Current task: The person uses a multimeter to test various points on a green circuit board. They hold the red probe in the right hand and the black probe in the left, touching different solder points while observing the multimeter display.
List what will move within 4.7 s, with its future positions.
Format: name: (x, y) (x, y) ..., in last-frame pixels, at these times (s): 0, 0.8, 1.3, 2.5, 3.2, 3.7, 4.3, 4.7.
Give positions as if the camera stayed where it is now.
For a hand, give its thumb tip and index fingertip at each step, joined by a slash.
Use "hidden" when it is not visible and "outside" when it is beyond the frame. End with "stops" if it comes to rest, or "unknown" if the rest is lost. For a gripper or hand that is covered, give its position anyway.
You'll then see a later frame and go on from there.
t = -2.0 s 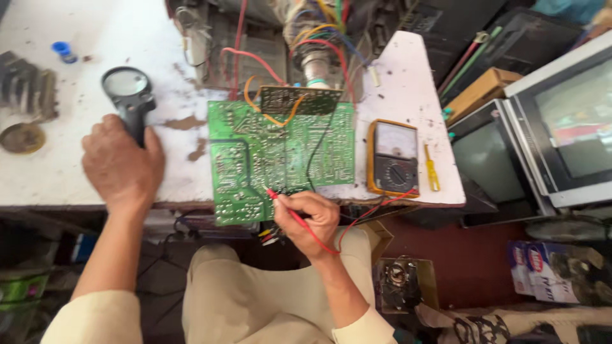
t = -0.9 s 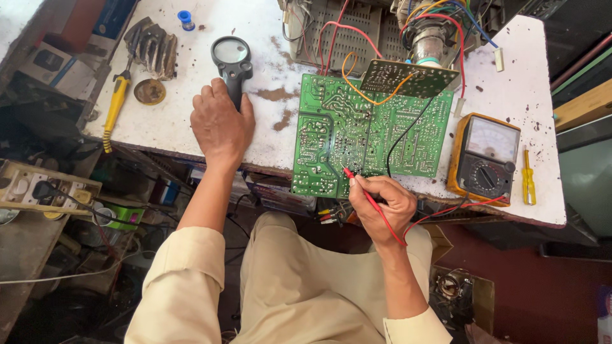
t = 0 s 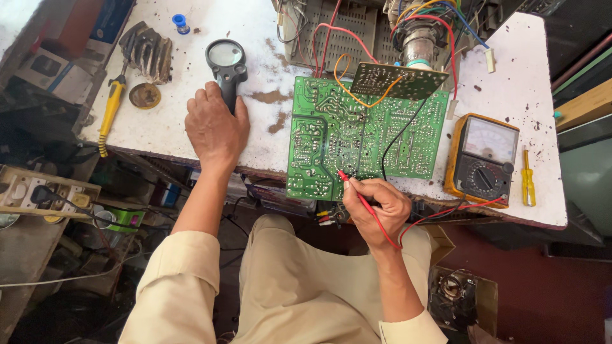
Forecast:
red multimeter test probe: (363, 201) (364, 201) (364, 202) (362, 202) (365, 198) (361, 199) (367, 193) (390, 200)
right hand: (347, 184)/(352, 181) (349, 184)/(353, 182) (348, 185)/(352, 180) (347, 185)/(351, 182) (350, 182)/(355, 181) (349, 184)/(353, 181) (355, 180)/(356, 179) (379, 181)/(380, 175)

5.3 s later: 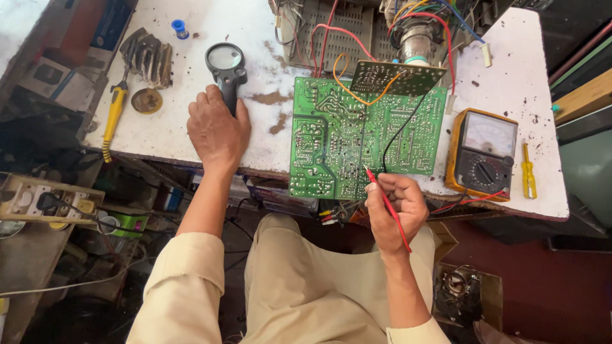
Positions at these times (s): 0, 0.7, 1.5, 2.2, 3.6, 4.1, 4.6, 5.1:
red multimeter test probe: (386, 202) (381, 194) (380, 182) (380, 181) (376, 194) (382, 199) (384, 208) (395, 210)
right hand: (374, 187)/(381, 180) (367, 178)/(370, 177) (365, 164)/(368, 161) (364, 163)/(368, 163) (361, 175)/(366, 177) (370, 180)/(374, 183) (373, 192)/(378, 187) (383, 194)/(389, 190)

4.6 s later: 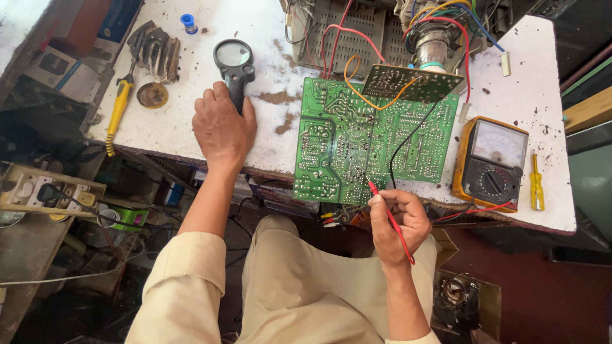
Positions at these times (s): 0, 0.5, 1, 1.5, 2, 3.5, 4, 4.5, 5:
red multimeter test probe: (389, 214) (400, 217) (410, 217) (467, 231) (522, 201) (521, 217) (389, 171) stops
right hand: (378, 197)/(384, 193) (388, 200)/(395, 196) (406, 199)/(403, 193) (459, 209)/(456, 198) (491, 190)/(508, 196) (510, 194)/(518, 187) (379, 163)/(382, 150) (373, 163)/(372, 154) (371, 160)/(370, 151)

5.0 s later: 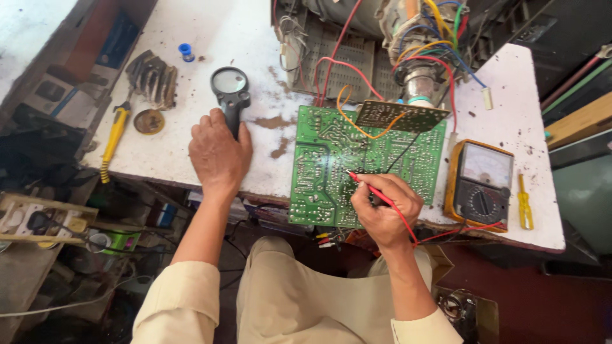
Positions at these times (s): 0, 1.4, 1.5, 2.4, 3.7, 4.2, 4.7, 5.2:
left hand: (243, 126)/(219, 118) (235, 132)/(212, 128) (235, 132)/(213, 128) (238, 130)/(215, 128) (241, 127)/(218, 120) stops

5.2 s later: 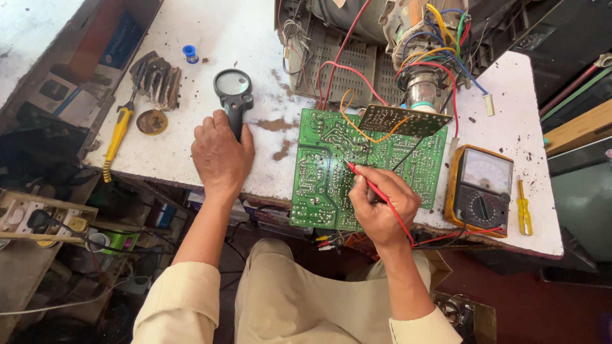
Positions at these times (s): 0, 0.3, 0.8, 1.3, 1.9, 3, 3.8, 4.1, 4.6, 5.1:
red multimeter test probe: (374, 187) (372, 178) (371, 177) (371, 178) (370, 180) (390, 209) (394, 258) (393, 261) (395, 264) (402, 270)
right hand: (361, 178)/(360, 166) (358, 169)/(358, 157) (356, 168)/(356, 156) (356, 168)/(356, 156) (355, 170)/(355, 158) (379, 197)/(377, 186) (382, 244)/(382, 232) (381, 248)/(379, 240) (383, 249)/(383, 239) (388, 256)/(392, 245)

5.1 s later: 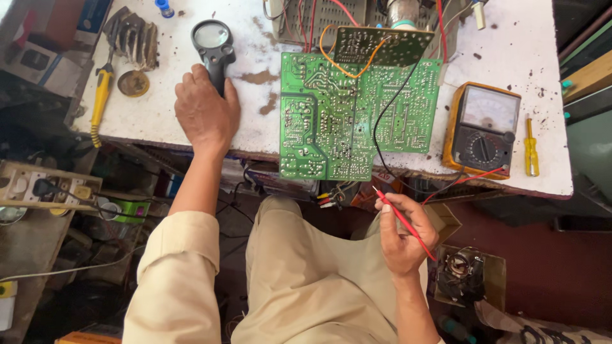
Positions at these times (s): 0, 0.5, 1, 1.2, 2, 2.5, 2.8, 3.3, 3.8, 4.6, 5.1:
red multimeter test probe: (402, 219) (386, 206) (411, 209) (442, 198) (431, 187) (436, 187) stops
right hand: (387, 206)/(391, 195) (371, 191)/(376, 184) (396, 193)/(403, 187) (428, 178)/(435, 178) (421, 168)/(433, 169) (426, 166)/(436, 174) (426, 163)/(436, 173) (426, 162)/(435, 171) (426, 162)/(435, 172) (424, 161)/(430, 173) (423, 159)/(430, 170)

